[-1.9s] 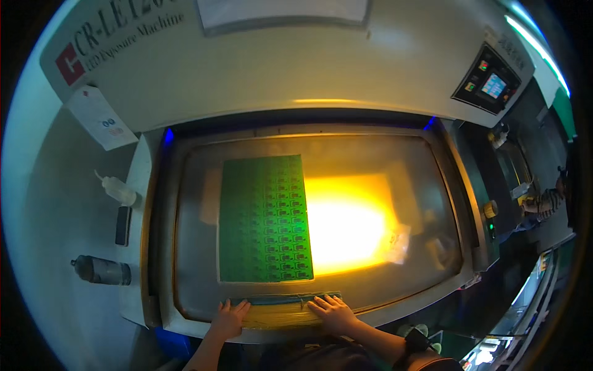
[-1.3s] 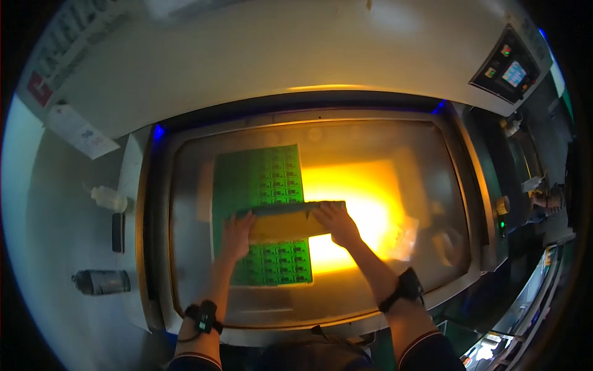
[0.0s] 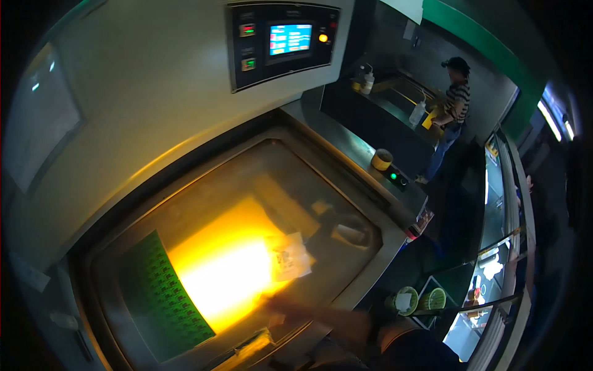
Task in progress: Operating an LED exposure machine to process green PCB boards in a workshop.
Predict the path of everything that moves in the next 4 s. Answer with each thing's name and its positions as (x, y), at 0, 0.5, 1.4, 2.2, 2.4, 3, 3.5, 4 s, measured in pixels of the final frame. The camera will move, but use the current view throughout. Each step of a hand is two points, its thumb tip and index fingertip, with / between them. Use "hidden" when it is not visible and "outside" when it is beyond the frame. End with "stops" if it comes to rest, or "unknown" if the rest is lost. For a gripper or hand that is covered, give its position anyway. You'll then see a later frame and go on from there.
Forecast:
yellow squeegee with dark edge: (246, 351) (247, 340) (157, 291) (187, 317) (195, 327) (230, 336) (234, 337) (241, 370)
exposure frame lid with black handle: hidden hidden hidden hidden hidden (157, 209) (157, 209) (219, 256)
left hand: outside outside/(225, 361) (139, 311)/(137, 295) (167, 330)/(166, 318) (175, 352)/(176, 338) (212, 361)/(205, 350) (230, 344)/(228, 341) (235, 369)/(254, 366)
right hand: (278, 317)/(270, 303) (395, 190)/(402, 180) (184, 282)/(170, 273) (221, 299)/(209, 297) (228, 319)/(205, 312) (310, 348)/(313, 344) (353, 366)/(353, 365) (369, 356)/(374, 357)

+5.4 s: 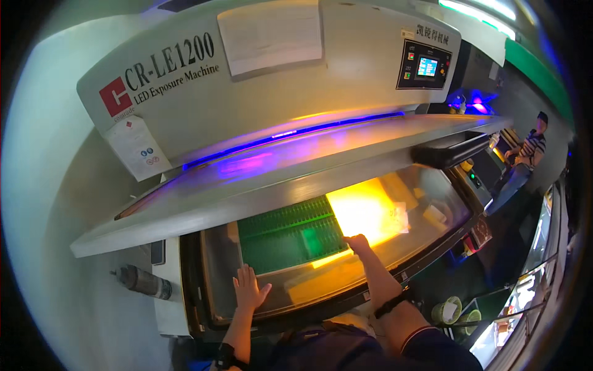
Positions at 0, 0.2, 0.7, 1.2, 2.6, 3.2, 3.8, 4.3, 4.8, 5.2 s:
green striped PCB panel: (290, 232) (289, 236) (338, 250) outside hidden hidden hidden hidden hidden hidden
green grid-pattern PCB panel: hidden hidden hidden hidden hidden (393, 297) (284, 232) (286, 228) (282, 217) (282, 217)
exposure frame lid with black handle: (292, 162) (292, 162) (292, 162) (292, 162) (292, 162) (292, 162) (292, 162) (287, 159) (328, 196) (325, 209)
left hand: (271, 283)/(250, 268) (273, 287)/(252, 269) (268, 289)/(259, 273) (316, 313)/(315, 294) outside (332, 312)/(335, 305) (288, 271)/(290, 272) (299, 285)/(292, 268) (324, 299)/(313, 287) (344, 292)/(343, 280)
right hand: (341, 239)/(350, 244) (340, 238)/(352, 245) (359, 304)/(360, 304) outside outside outside (400, 295)/(400, 301) (458, 143)/(468, 124) (428, 278)/(431, 266) (388, 305)/(393, 300)

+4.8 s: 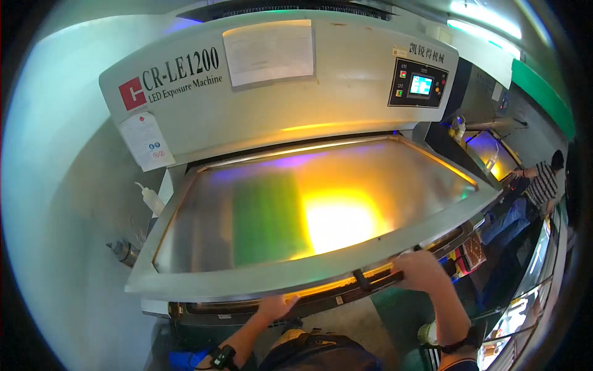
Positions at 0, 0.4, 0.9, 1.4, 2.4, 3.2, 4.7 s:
yellow squeegee with dark edge: hidden hidden hidden hidden hidden (411, 345) (272, 271)
exposure frame lid with black handle: (310, 204) (311, 219) (315, 224) stops
left hand: (297, 298)/(288, 287) (314, 293)/(316, 282) (284, 281)/(275, 263) (285, 278)/(269, 257) (296, 291)/(267, 259) (280, 286)/(276, 264) (237, 287)/(246, 267)
right hand: (394, 283)/(399, 271) (363, 314)/(369, 309) (370, 323)/(376, 321) (359, 319)/(363, 313) (329, 306)/(331, 300) outside (310, 271)/(297, 259)

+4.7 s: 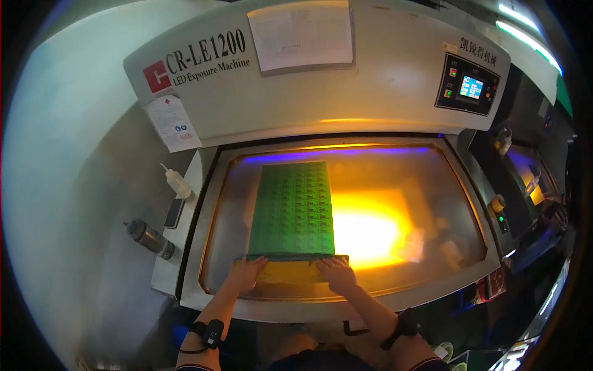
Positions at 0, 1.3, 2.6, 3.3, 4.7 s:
yellow squeegee with dark edge: (291, 270) (293, 231) (312, 156) (339, 292) (285, 230)
left hand: (253, 278)/(265, 261) (255, 238)/(264, 226) (285, 170)/(295, 159) (296, 297)/(306, 280) (248, 243)/(257, 226)
right hand: (330, 278)/(319, 262) (327, 236)/(318, 222) (346, 160)/(332, 152) (363, 302)/(354, 287) (319, 236)/(312, 223)

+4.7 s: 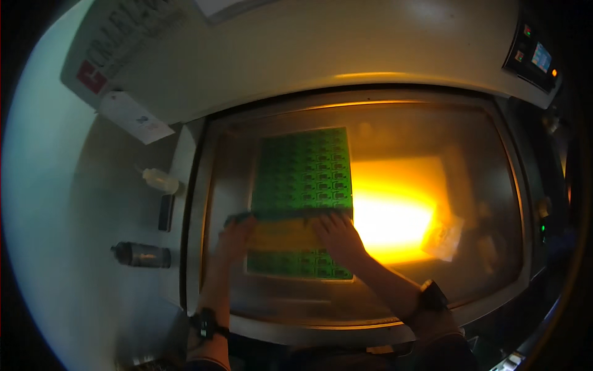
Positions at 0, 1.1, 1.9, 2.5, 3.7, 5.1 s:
yellow squeegee with dark edge: (284, 231) (323, 272) (353, 282) (341, 280) hidden hidden
green PCB panel with dark pads: hidden hidden hidden (303, 151) (303, 151) (307, 229)
exposure frame lid with black handle: hidden hidden hidden (388, 171) (527, 307) hidden
left hand: (243, 242)/(253, 221) (279, 270)/(287, 254) (313, 303)/(319, 278) (337, 267)/(353, 270) outside (306, 290)/(315, 267)
right hand: (329, 238)/(319, 222) (370, 271)/(355, 257) (381, 327)/(382, 324) (394, 366)/(390, 364) (410, 361)/(406, 369) (369, 259)/(376, 254)

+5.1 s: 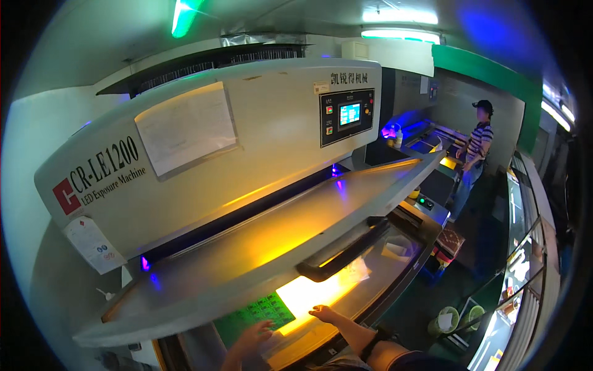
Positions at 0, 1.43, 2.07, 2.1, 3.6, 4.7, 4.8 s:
green PCB panel with dark pads: (252, 318) (348, 345) hidden hidden hidden hidden hidden
white PCB panel: hidden hidden hidden hidden hidden (255, 331) (247, 341)
left hand: (271, 336)/(268, 322) (242, 367)/(231, 352) outside outside unknown
right hand: (307, 311)/(312, 309) outside unknown

